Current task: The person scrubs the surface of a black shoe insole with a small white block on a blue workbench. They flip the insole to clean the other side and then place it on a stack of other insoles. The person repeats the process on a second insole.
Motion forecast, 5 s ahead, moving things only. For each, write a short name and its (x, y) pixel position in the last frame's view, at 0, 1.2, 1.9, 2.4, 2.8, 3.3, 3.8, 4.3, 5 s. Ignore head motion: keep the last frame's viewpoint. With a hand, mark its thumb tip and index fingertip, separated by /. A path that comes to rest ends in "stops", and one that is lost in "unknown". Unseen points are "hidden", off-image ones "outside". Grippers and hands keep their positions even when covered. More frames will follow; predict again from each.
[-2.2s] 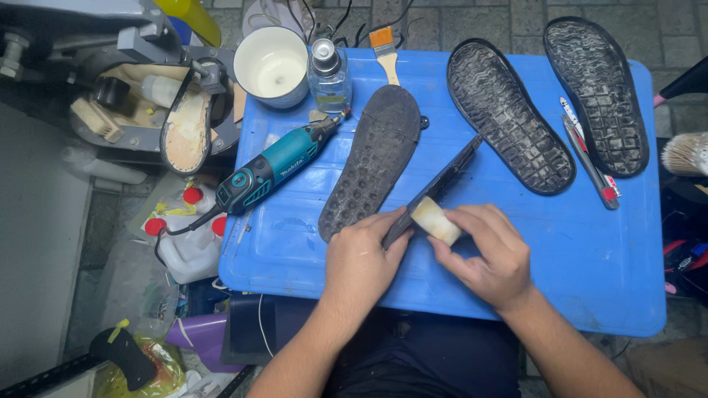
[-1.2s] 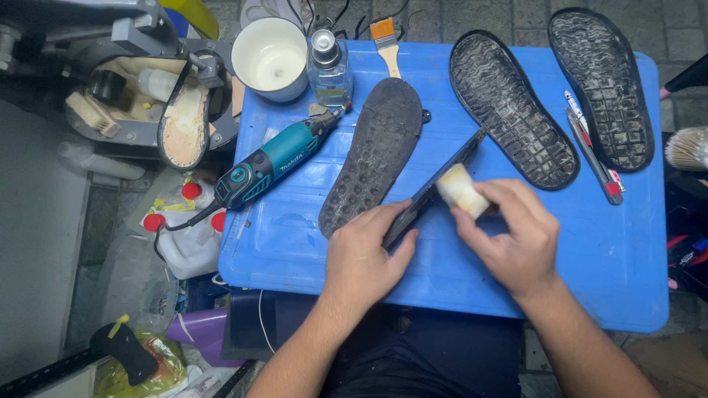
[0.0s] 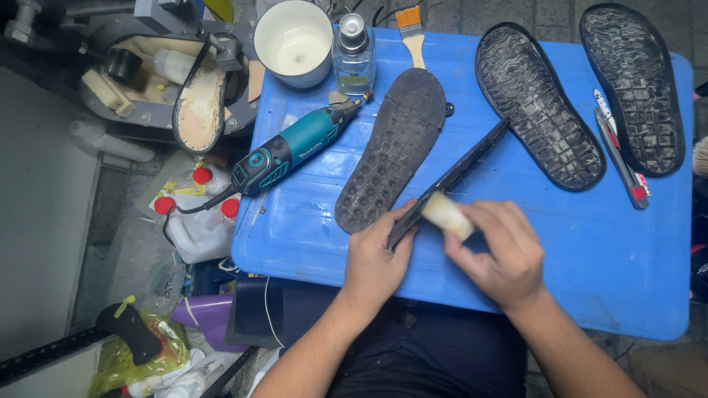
black shoe insole: (448, 180) (444, 180) (446, 177) (441, 177) (446, 175) (451, 178) (454, 173) (453, 172) (425, 172)
small white block: (448, 217) (436, 220) (415, 236) (398, 250) (395, 255) (420, 246) (455, 211) (419, 239) (513, 176)
left hand: (414, 226)/(412, 204) (395, 237)/(382, 223) (399, 233)/(383, 222) (405, 230)/(383, 218) (411, 223)/(387, 211) (422, 220)/(398, 210) (424, 215)/(402, 202) (412, 220)/(397, 204) (401, 202)/(370, 196)
right hand: (449, 227)/(463, 207) (433, 234)/(451, 214) (410, 249)/(428, 231) (396, 264)/(412, 242) (392, 272)/(410, 248) (421, 255)/(438, 240) (453, 224)/(476, 206) (415, 257)/(435, 233) (498, 193)/(525, 173)

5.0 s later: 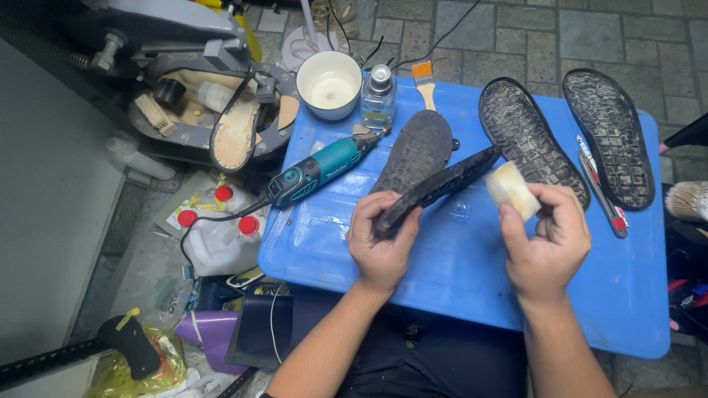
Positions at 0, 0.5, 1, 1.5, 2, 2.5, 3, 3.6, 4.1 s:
black shoe insole: (440, 185) (459, 181) (465, 182) (445, 196) (458, 247) (433, 283) (435, 221) (439, 223) (440, 225)
small white block: (512, 191) (419, 244) (440, 240) (539, 206) (504, 208) (517, 218) (507, 205) (492, 194) (496, 196)
left hand: (418, 210)/(394, 202) (446, 206)/(425, 196) (456, 210)/(391, 188) (447, 196)/(365, 169) (468, 251)/(448, 178) (466, 204)/(456, 137) (431, 238)/(434, 201) (433, 241)/(441, 205) (434, 243)/(441, 208)
right hand: (501, 204)/(522, 190) (422, 256)/(434, 233) (439, 251)/(461, 234) (541, 228)/(555, 203) (517, 219)/(509, 211) (526, 228)/(508, 224) (522, 214)/(506, 211) (503, 204)/(494, 201) (505, 207)/(500, 204)

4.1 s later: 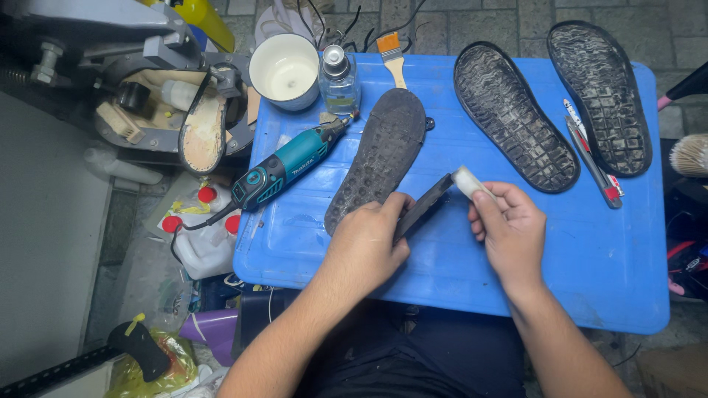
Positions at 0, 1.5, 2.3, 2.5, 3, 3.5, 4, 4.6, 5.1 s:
black shoe insole: (405, 223) (400, 223) (394, 210) (396, 210) (396, 207) (395, 206) (391, 209) (397, 200) (397, 208)
small white block: (468, 184) (437, 216) (423, 211) (446, 188) (450, 183) (446, 180) (424, 197) (385, 247) (427, 200)
left hand: (401, 243)/(405, 204) (401, 240)/(402, 203) (371, 253)/(365, 232) (371, 253)/(365, 234) (369, 250)/(364, 231) (369, 250)/(362, 233) (366, 257)/(357, 238) (368, 253)/(358, 233) (371, 254)/(363, 236)
right hand: (477, 194)/(473, 191) (433, 230)/(450, 210) (421, 226)/(433, 205) (443, 199)/(459, 185) (447, 194)/(463, 180) (442, 191)/(457, 179) (421, 213)/(434, 199) (385, 268)/(393, 244) (421, 212)/(439, 200)

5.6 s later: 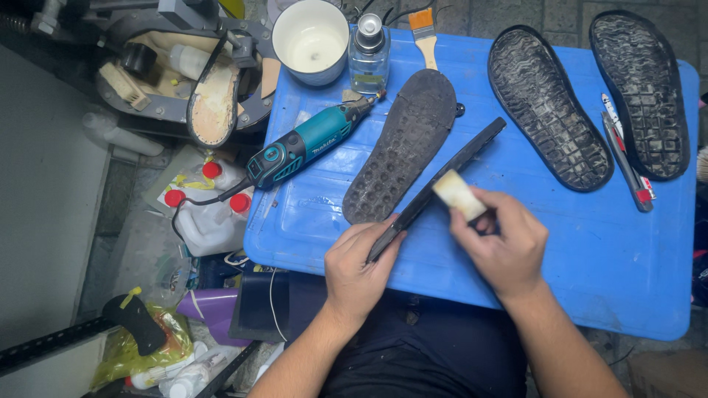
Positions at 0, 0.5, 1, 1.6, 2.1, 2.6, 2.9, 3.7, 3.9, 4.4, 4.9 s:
black shoe insole: (434, 188) (431, 187) (427, 172) (424, 175) (426, 172) (427, 172) (418, 182) (424, 170) (427, 174) (428, 176) (431, 180)
small white block: (459, 196) (478, 168) (434, 199) (405, 209) (417, 209) (424, 207) (434, 173) (451, 219) (469, 202) (467, 204) (463, 211)
left hand: (402, 236)/(394, 217) (402, 235)/(392, 216) (402, 235)/(386, 213) (399, 235)/(388, 211) (403, 232)/(389, 209) (403, 230)/(390, 208) (403, 230)/(390, 208) (400, 213)/(392, 193) (402, 214)/(393, 193) stops
right hand: (454, 207)/(475, 188) (473, 179)/(493, 167) (433, 214)/(446, 199) (409, 229)/(417, 203) (421, 228)/(427, 204) (427, 221)/(436, 200) (439, 189)/(449, 166) (452, 235)/(459, 213) (470, 219)/(483, 196) (470, 219)/(476, 198) (462, 228)/(474, 209)

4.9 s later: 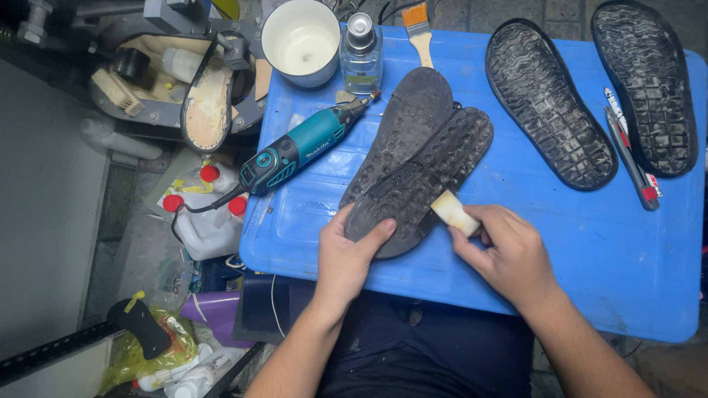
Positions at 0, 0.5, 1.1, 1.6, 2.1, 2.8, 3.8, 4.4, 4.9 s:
black shoe insole: (420, 182) (423, 178) (440, 163) (441, 168) (441, 171) (428, 173) (407, 258) (412, 250) (407, 262)
small white block: (455, 213) (441, 239) (442, 196) (442, 203) (425, 213) (458, 188) (449, 217) (458, 219) (444, 229)
left hand: (392, 223)/(385, 201) (396, 220)/(391, 199) (405, 212)/(393, 198) (407, 220)/(398, 201) (406, 219)/(396, 200) (413, 204)/(393, 191) (418, 266)/(408, 247) (420, 259)/(408, 241) (416, 270)/(395, 256)
right hand: (453, 231)/(466, 211) (444, 258)/(450, 234) (437, 216)/(456, 192) (435, 217)/(457, 196) (419, 230)/(441, 209) (452, 207)/(475, 187) (467, 225)/(456, 230) (458, 229)/(459, 220) (441, 244)/(454, 227)

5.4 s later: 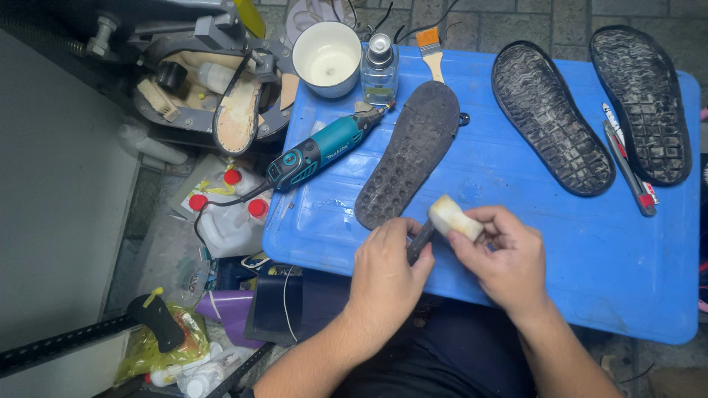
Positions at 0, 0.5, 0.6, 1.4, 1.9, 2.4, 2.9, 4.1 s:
black shoe insole: (417, 245) (419, 242) (429, 229) (414, 240) (447, 210) (447, 216) (438, 233) (435, 229)
small white block: (455, 220) (455, 231) (438, 256) (456, 211) (485, 190) (483, 193) (475, 198) (480, 182)
left hand: (429, 249)/(416, 233) (430, 249)/(415, 230) (427, 254)/(416, 232) (425, 247)/(410, 229) (458, 222)/(440, 192) (437, 230)/(434, 153) (422, 258)/(403, 190) (422, 247)/(399, 196)
right hand: (454, 235)/(462, 217) (452, 244)/(466, 225) (441, 273)/(450, 247) (464, 215)/(460, 231) (481, 209)/(491, 194) (477, 210)/(495, 190) (469, 213)/(484, 194) (474, 194)/(492, 189)

